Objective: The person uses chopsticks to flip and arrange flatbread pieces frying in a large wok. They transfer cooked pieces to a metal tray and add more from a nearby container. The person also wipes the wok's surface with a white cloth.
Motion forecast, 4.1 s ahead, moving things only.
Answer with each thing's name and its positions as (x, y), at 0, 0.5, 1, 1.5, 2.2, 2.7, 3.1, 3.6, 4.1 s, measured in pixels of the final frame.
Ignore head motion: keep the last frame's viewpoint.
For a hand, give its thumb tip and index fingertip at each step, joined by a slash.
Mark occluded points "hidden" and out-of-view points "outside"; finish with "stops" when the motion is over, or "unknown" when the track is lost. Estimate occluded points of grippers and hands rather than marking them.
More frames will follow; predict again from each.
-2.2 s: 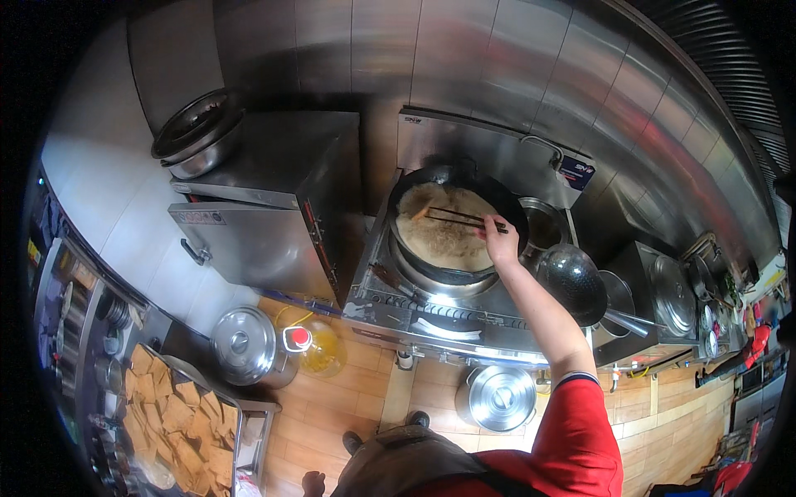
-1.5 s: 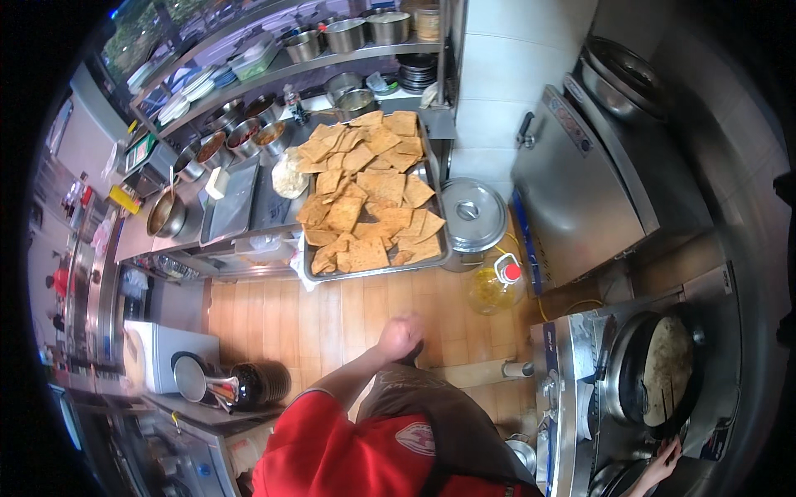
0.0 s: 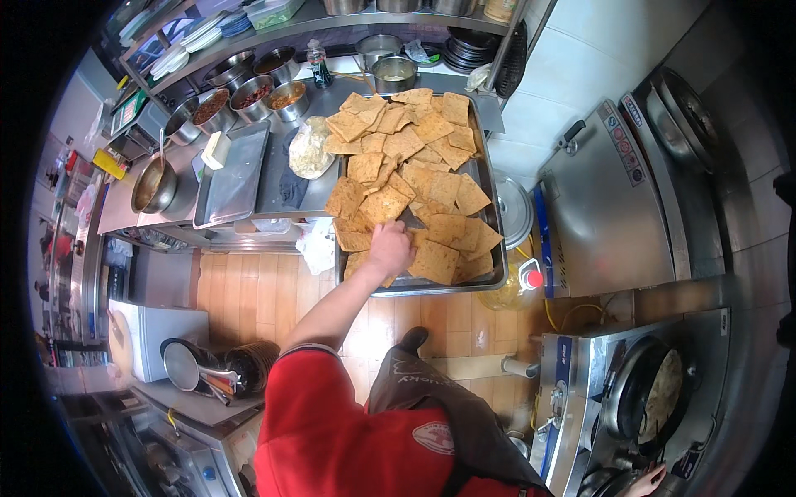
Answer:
long dark chopstick: hidden hidden (653, 445) hidden hidden (654, 457) (666, 433) (669, 452) hidden
long dark chopstick: hidden hidden hidden hidden hidden hidden (662, 434) (664, 454) hidden
golden fried square piece: (417, 235) (418, 233) (431, 231) (441, 236) hidden hidden hidden hidden hidden
left hand: (410, 249)/(408, 240) (413, 269)/(422, 248) (412, 228)/(413, 220) (427, 242)/(427, 235) (417, 304)/(422, 286) (498, 357)/(498, 356) (460, 368)/(463, 363) (463, 338)/(461, 333) (481, 330)/(478, 323)
right hand: (666, 463)/(666, 464) (663, 466)/(661, 467) (659, 474)/(661, 471) (661, 471)/(660, 471) (655, 473)/(657, 472) (658, 467)/(657, 465) (669, 442)/(666, 440) (671, 469)/(668, 465) (663, 404)/(663, 402)

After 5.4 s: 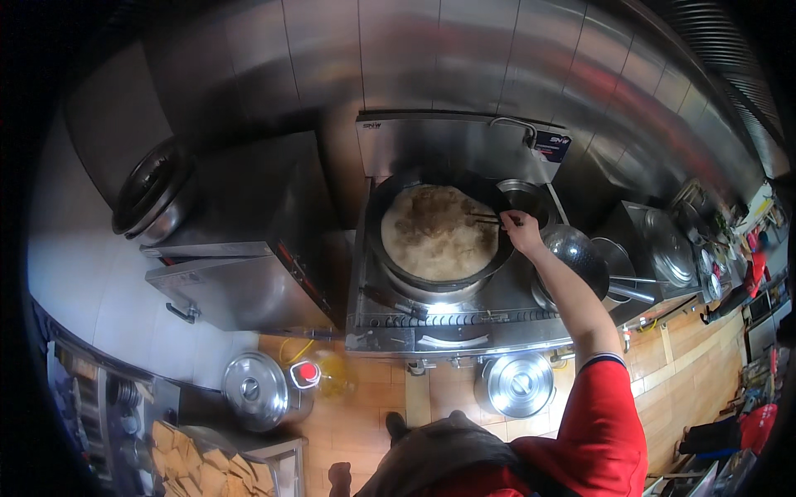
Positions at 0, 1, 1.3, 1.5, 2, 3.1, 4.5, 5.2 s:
long dark chopstick: (488, 215) (461, 267) (441, 274) (449, 276) (503, 283) (653, 309) (497, 251) (511, 254)
long dark chopstick: (490, 222) (468, 271) (445, 277) (451, 283) (505, 286) (649, 311) (494, 253) (508, 258)
perforated metal skimmer: (576, 265) (576, 265) (576, 265) (576, 265) (576, 265) (581, 263) (415, 207) (442, 230)
left hand: (348, 465)/(349, 472) (347, 469)/(345, 474) (346, 458)/(339, 463) (338, 454)/(337, 458) (345, 431)/(345, 431) (581, 345)/(578, 346) (373, 265)/(367, 267) (419, 279)/(417, 283)
right hand: (503, 215)/(503, 215) (486, 269)/(482, 264) (460, 292)/(458, 283) (477, 291)/(474, 285) (521, 326)/(520, 318) (664, 340)/(658, 327) (501, 258)/(501, 254) (515, 269)/(514, 262)

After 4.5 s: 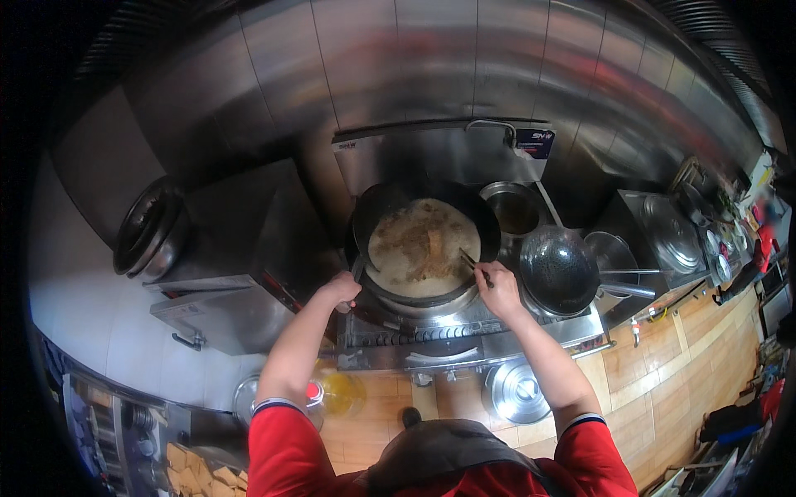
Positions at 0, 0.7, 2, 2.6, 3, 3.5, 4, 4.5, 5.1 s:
long dark chopstick: (474, 263) (488, 267) (511, 231) (518, 286) (548, 305) (622, 300) (605, 314) (573, 315) (576, 304)
long dark chopstick: (471, 266) (485, 270) (508, 237) (516, 292) (547, 308) (615, 301) (599, 321) (576, 319) (578, 307)
perforated metal skimmer: (396, 224) (424, 245) (402, 218) (393, 206) (405, 216) (467, 219) (565, 273) stops
batch of golden fried pieces: (429, 246) (439, 251) (415, 207) (414, 195) (425, 207) (495, 209) (583, 270) (576, 274) (576, 274)
left hand: (356, 286)/(352, 288) (402, 297)/(400, 301) (393, 291)/(396, 294) (388, 280)/(389, 284) (406, 288)/(406, 292) (480, 310)/(479, 314) (566, 353)/(561, 353) (540, 356)/(537, 362) (402, 496)/(404, 493)
right hand: (479, 270)/(479, 266) (492, 281)/(493, 274) (541, 291)/(539, 275) (541, 324)/(541, 313) (567, 331)/(564, 319) (634, 342)/(634, 326) (639, 362)/(627, 353) (597, 341)/(592, 335) (605, 332)/(600, 325)

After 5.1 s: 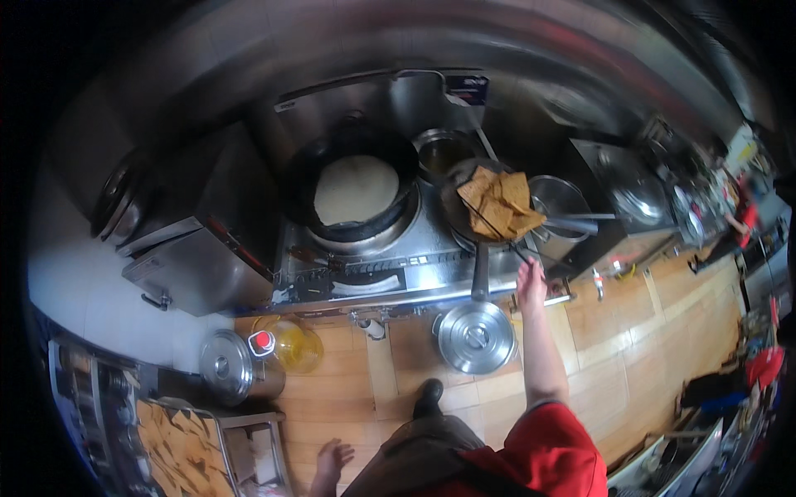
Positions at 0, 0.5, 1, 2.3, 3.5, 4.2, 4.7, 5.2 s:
long dark chopstick: (500, 234) (502, 304) (627, 385) (700, 347) (686, 357) (723, 437) (693, 492) outside
long dark chopstick: (502, 237) (576, 329) (576, 329) (576, 329) (657, 391) (715, 450) outside outside
left hand: (334, 440)/(339, 440) (346, 465)/(346, 463) (473, 453)/(475, 432) (692, 363)/(691, 372) (681, 360)/(679, 361) (716, 425)/(713, 430) (688, 472)/(685, 481) (659, 491)/(662, 496)
right hand: (535, 263)/(530, 257) (533, 347)/(527, 338) (634, 388)/(637, 381) (694, 371)/(701, 366) (658, 387)/(658, 386) (712, 414)/(709, 425) (691, 466)/(689, 477) (683, 487)/(681, 492)

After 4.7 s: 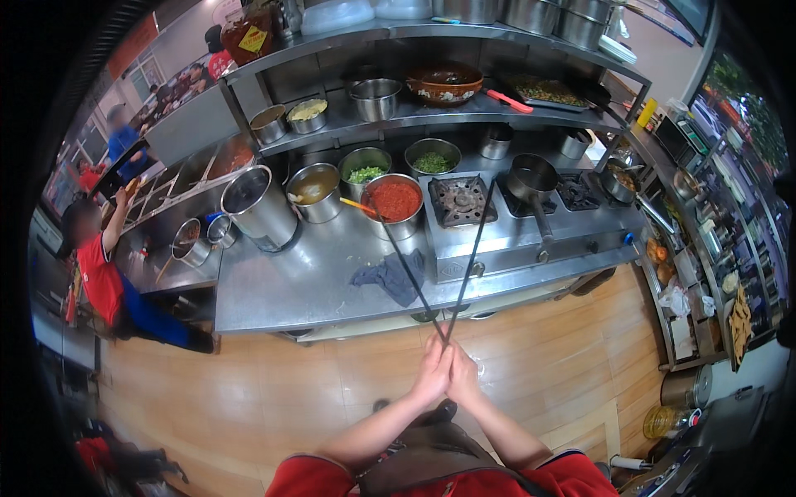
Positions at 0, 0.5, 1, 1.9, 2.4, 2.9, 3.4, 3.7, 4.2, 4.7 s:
long dark chopstick: (412, 276) (458, 254) (416, 253) (649, 396) (669, 481) hidden hidden hidden hidden hidden
long dark chopstick: (471, 263) (490, 252) (440, 240) (655, 402) (668, 484) hidden hidden hidden hidden hidden
blue-grey cloth: (393, 276) (390, 271) (438, 298) hidden hidden hidden hidden hidden hidden hidden
left hand: (449, 350)/(448, 329) (412, 296)/(404, 280) (447, 309)/(431, 299) (531, 312)/(527, 297) (601, 312)/(600, 311) (649, 322)/(649, 321) (665, 313)/(660, 309) (688, 270)/(685, 268) (706, 233)/(700, 224) (710, 231)/(708, 224)
right hand: (441, 360)/(447, 337) (477, 327)/(478, 318) (436, 331)/(434, 329) (614, 430)/(610, 425) (643, 481)/(640, 483) outside (663, 451)/(659, 457) (692, 369)/(689, 372) (730, 269)/(725, 269) (712, 232)/(707, 233)

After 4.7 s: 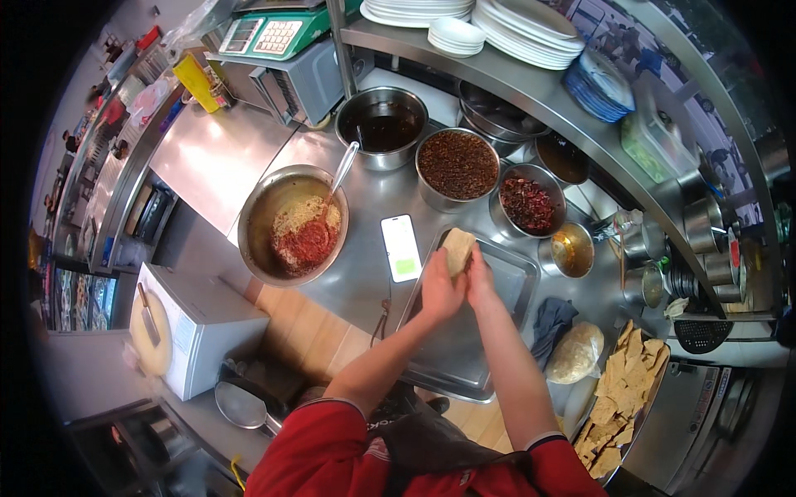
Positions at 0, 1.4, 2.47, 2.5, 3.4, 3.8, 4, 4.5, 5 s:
stack of white square sheets: (458, 250) outside outside outside outside outside outside outside outside
left hand: (461, 274)/(445, 249) outside outside outside outside outside outside outside outside
right hand: (475, 245)/(464, 247) outside outside outside outside outside outside outside outside

